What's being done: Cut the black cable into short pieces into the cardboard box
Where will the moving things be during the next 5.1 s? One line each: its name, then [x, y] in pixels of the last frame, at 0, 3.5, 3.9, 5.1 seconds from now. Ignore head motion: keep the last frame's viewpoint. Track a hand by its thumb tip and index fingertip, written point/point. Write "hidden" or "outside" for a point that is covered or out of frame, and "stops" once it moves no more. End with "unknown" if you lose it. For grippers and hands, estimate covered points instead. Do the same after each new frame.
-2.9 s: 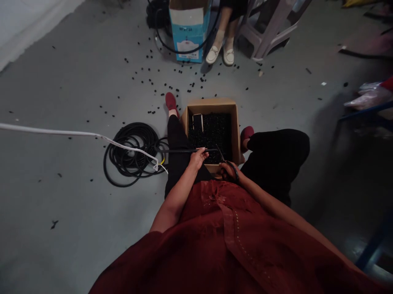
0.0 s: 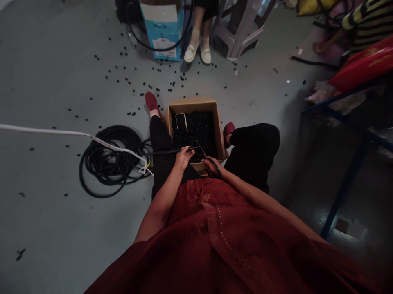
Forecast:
black cable: [166, 152] [158, 128] [166, 145] [165, 151]
scissors: [208, 158] [178, 115] [198, 139] [203, 155]
left hand: [189, 147]/[188, 148] [197, 149]/[196, 150] [190, 146]/[188, 147] [185, 147]/[183, 145]
right hand: [201, 160]/[205, 163] [172, 125]/[177, 122] [193, 148]/[195, 144] [199, 159]/[200, 160]

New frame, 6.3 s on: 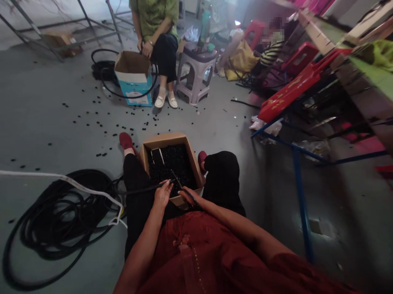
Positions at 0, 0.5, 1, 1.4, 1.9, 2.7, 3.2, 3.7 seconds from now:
left hand: [169, 182]/[167, 181] [171, 182]/[169, 181] [178, 187]/[175, 186] [174, 188]/[173, 187] [164, 183]/[162, 183] stops
right hand: [178, 193]/[181, 195] [181, 195]/[183, 197] [177, 185]/[180, 185] [178, 187]/[182, 183] [183, 190]/[183, 194] [178, 191]/[179, 196] [178, 191]/[181, 197] [178, 194]/[183, 197]

